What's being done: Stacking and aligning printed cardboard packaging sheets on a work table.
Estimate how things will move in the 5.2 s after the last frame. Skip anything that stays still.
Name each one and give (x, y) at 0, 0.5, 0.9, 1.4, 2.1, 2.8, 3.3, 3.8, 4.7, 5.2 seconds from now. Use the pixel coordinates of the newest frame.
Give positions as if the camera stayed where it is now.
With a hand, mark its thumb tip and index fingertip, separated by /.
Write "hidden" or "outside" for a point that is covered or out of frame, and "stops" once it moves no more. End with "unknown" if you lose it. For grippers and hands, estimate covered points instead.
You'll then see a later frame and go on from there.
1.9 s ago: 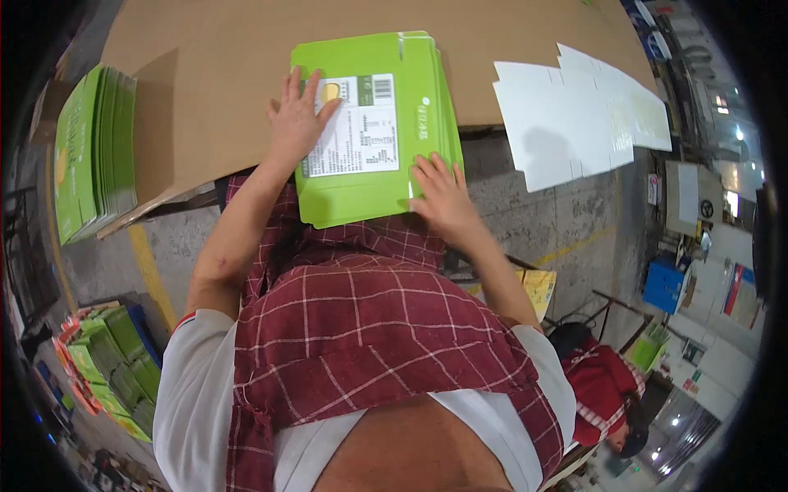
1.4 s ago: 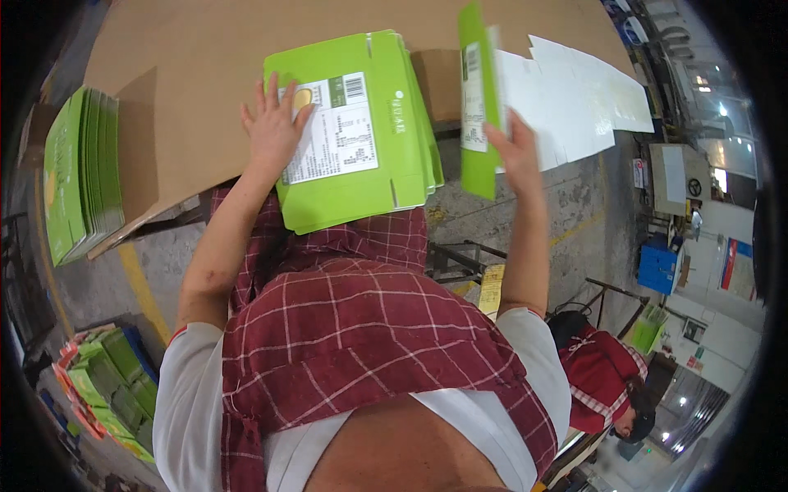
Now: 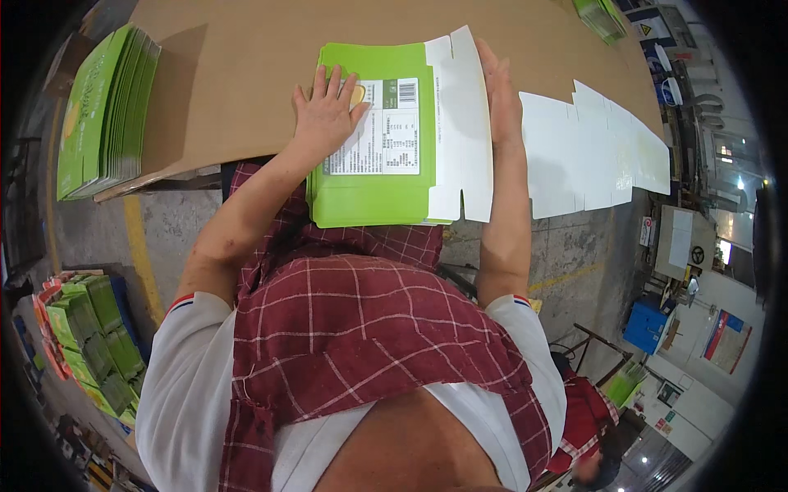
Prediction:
green and white printed carton sheet: (394, 133) (386, 137) (376, 136) (376, 136) hidden hidden hidden hidden hidden hidden
green and white printed carton sheet: (589, 150) (589, 150) (589, 150) (466, 139) (399, 144) (374, 136) (351, 125) (351, 125) hidden hidden
green and white printed carton sheet: hidden hidden hidden (600, 161) (600, 161) (600, 161) (596, 164) (445, 126) (390, 136) (389, 142)
left hand: (363, 104)/(350, 74) (364, 103)/(351, 73) (364, 102)/(350, 72) (366, 101)/(351, 73) (362, 111)/(354, 87) (359, 104)/(351, 79) (353, 89)/(347, 67) (360, 79)/(349, 53) (381, 104)/(367, 70) (380, 106)/(371, 74)
right hand: (489, 60)/(467, 50) (397, 202)/(416, 165) (516, 180)/(539, 159) (517, 186)/(509, 155) (498, 143)/(498, 134) (399, 215)/(409, 185) (505, 170)/(515, 150) (475, 159)/(482, 134) (431, 98)/(455, 78) (399, 233)/(413, 197)

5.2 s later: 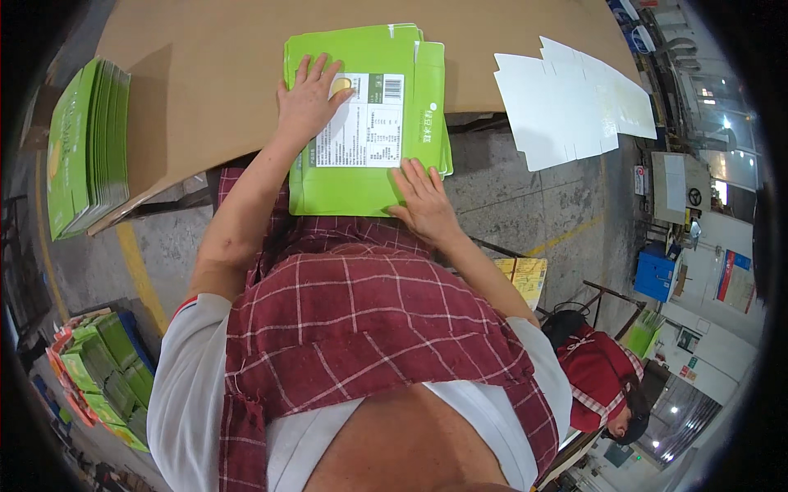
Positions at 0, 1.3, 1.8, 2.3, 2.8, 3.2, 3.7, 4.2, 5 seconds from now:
green and white printed carton sheet: (569, 105) (568, 106) (390, 101) (366, 116) (363, 118) (350, 122) (350, 122) hidden hidden
green and white printed carton sheet: hidden hidden (573, 104) (573, 104) (573, 104) (573, 104) (435, 90) (368, 105) (374, 119)
left hand: (348, 91)/(334, 62) (335, 85)/(317, 61) (325, 59)/(312, 42) (335, 89)/(323, 64) (334, 88)/(322, 62) (331, 85)/(317, 62) (335, 80)/(321, 57) (321, 72)/(297, 45) (350, 112)/(326, 71)
right hand: (390, 211)/(397, 173) (505, 127)/(506, 110) (447, 129)/(445, 105) (484, 92)/(471, 80) (387, 166)/(405, 131) (510, 130)/(526, 113) (504, 121)/(491, 90) (413, 131)/(406, 112) (458, 75)/(438, 56)

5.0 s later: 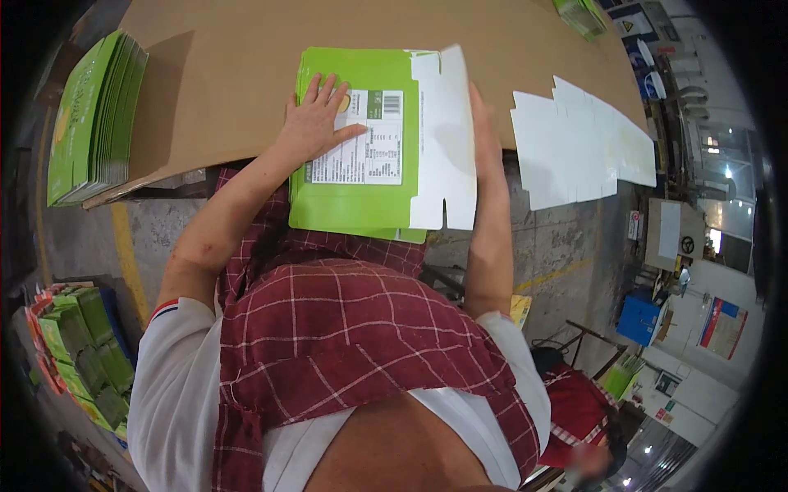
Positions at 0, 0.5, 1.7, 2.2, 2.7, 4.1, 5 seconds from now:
green and white printed carton sheet: (579, 143) (579, 143) (579, 143) (559, 158) (380, 135) (372, 140) hidden
green and white printed carton sheet: hidden hidden hidden hidden (583, 152) (583, 156) (378, 146)
left hand: (359, 129)/(342, 84) (359, 129)/(344, 81) (361, 126)/(345, 77) (357, 122)/(338, 76) (334, 66)/(330, 51) (338, 104)/(329, 75) (346, 107)/(327, 73)
right hand: (470, 107)/(454, 85) (375, 228)/(398, 190) (511, 159)/(549, 149) (507, 162)/(511, 142) (435, 169)/(427, 148) (520, 165)/(531, 154) (468, 163)/(459, 154)

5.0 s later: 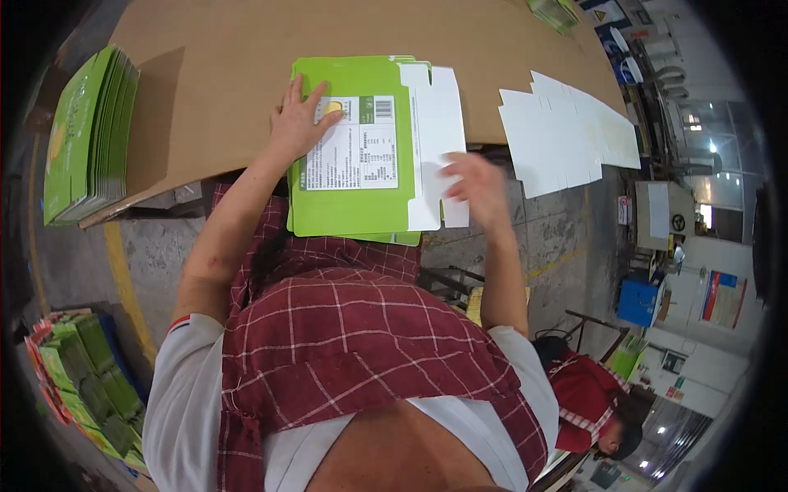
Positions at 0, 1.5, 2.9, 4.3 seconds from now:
green and white printed carton sheet: (564, 133) (564, 133) (384, 139) (368, 148)
left hand: (338, 114)/(318, 82) (353, 116)/(329, 86) (366, 100)/(337, 73) (342, 110)/(326, 80)
right hand: (460, 160)/(451, 153) (437, 67)/(445, 53) (426, 168)/(421, 143) (449, 202)/(465, 174)

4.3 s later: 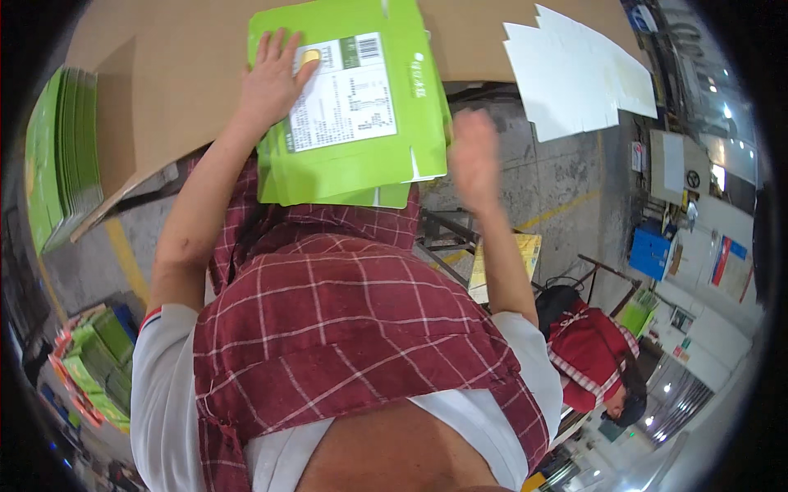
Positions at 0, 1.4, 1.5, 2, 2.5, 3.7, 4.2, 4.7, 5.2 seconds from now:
green and white printed carton sheet: (575, 74) (387, 69) (391, 66) (361, 95) (350, 95) (337, 92) (337, 92) hidden hidden
green and white printed carton sheet: hidden (567, 79) (567, 79) (567, 79) (567, 79) (543, 82) (433, 83) (350, 97) (360, 95)
left hand: (317, 61)/(296, 31) (350, 47)/(321, 17) (348, 50)/(318, 20) (320, 59)/(287, 31) (326, 57)/(295, 24) unknown
right hand: (446, 152)/(465, 120) (516, 67)/(513, 55) (504, 69)/(500, 56) outside (365, 45)/(392, 14) (482, 88)/(480, 83) (507, 119)/(493, 84) (403, 130)/(395, 119) (475, 69)/(449, 55)

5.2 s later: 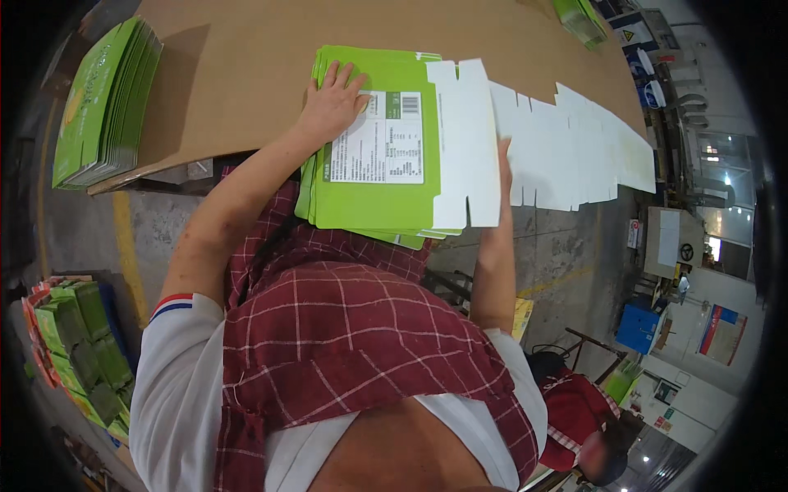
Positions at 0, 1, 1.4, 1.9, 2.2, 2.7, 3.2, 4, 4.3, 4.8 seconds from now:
green and white printed carton sheet: (571, 148) (571, 148) (571, 148) (575, 148) (545, 113) (426, 113) (397, 142) (369, 146) stops
green and white printed carton sheet: hidden hidden hidden hidden hidden (584, 148) (584, 148) (584, 148) (578, 150) (428, 130)
left hand: (364, 96)/(360, 73) (390, 95)/(385, 76) (394, 93)/(389, 74) (397, 95)/(391, 77) (398, 90)/(390, 73) (399, 75)/(378, 50) (372, 101)/(350, 66) unknown
right hand: (497, 132)/(476, 118) (525, 190)/(526, 171) (494, 167)/(506, 145) (510, 165)/(515, 143) (591, 162)/(600, 141) (446, 158)/(454, 135) (490, 124)/(471, 109) (541, 186)/(559, 174) (524, 167)/(524, 156) (481, 175)/(475, 158)

